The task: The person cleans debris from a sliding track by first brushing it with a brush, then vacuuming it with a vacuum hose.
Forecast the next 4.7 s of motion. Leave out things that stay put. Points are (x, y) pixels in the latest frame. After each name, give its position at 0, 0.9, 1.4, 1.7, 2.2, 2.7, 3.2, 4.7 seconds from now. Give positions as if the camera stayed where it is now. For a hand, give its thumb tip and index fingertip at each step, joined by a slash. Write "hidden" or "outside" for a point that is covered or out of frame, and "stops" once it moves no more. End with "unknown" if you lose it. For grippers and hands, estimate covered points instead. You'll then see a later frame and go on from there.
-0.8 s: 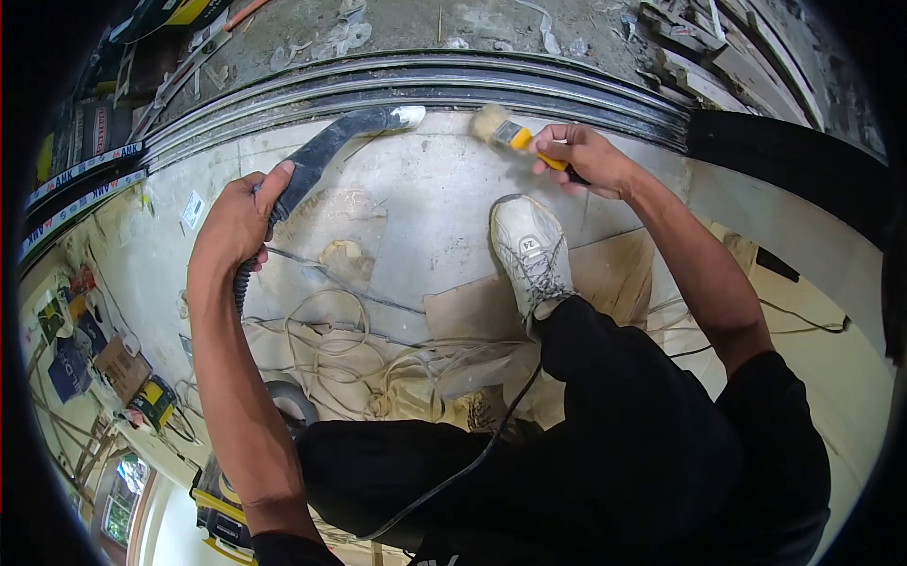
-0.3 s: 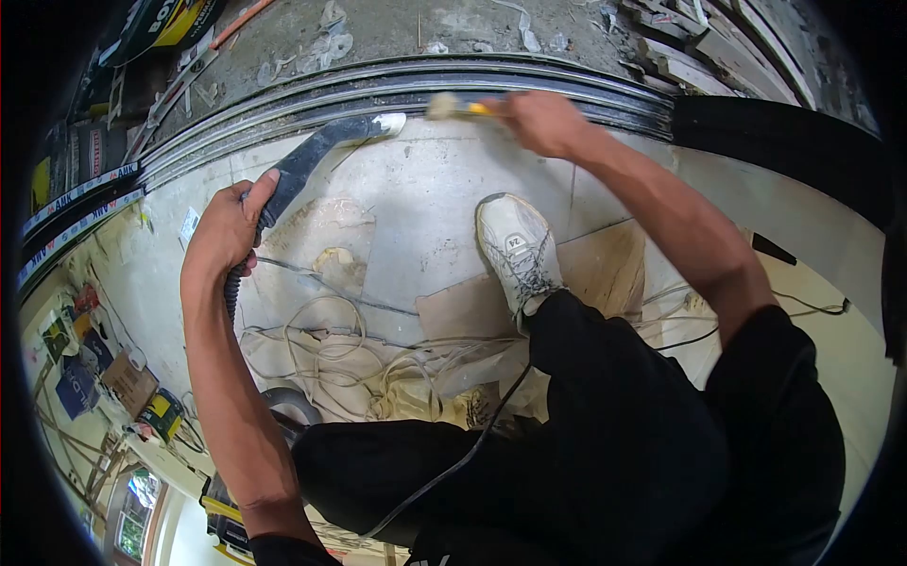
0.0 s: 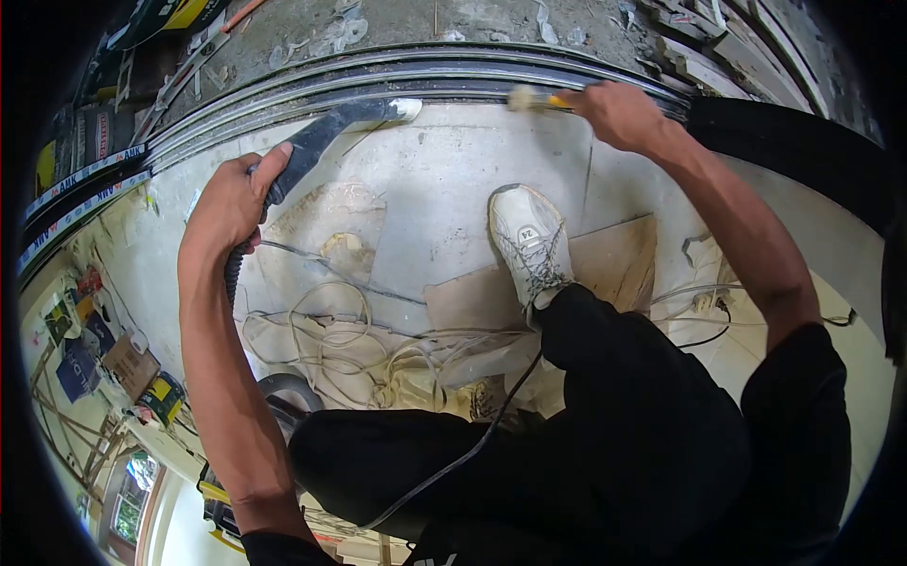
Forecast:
yellow-handled paintbrush: (553, 100) (467, 93) (529, 98) (468, 93) (426, 95) (448, 96) (457, 96) (258, 123)
vacuum hose with dark white-tipped nozzle: (306, 147) (296, 154) (298, 151) (319, 138) (297, 139) (253, 168) (219, 192) (223, 312)
left hand: (291, 143)/(272, 184) (282, 148)/(264, 194) (281, 146)/(265, 192) (302, 127)/(283, 174) (276, 133)/(267, 180) (238, 165)/(233, 206) (197, 222)/(204, 256) (217, 348)/(219, 357)
right hand: (579, 110)/(553, 97) (513, 102)/(493, 94) (571, 107)/(544, 94) (513, 103)/(493, 91) (463, 106)/(449, 96) (482, 108)/(471, 99) (484, 109)/(474, 98) (283, 117)/(291, 115)

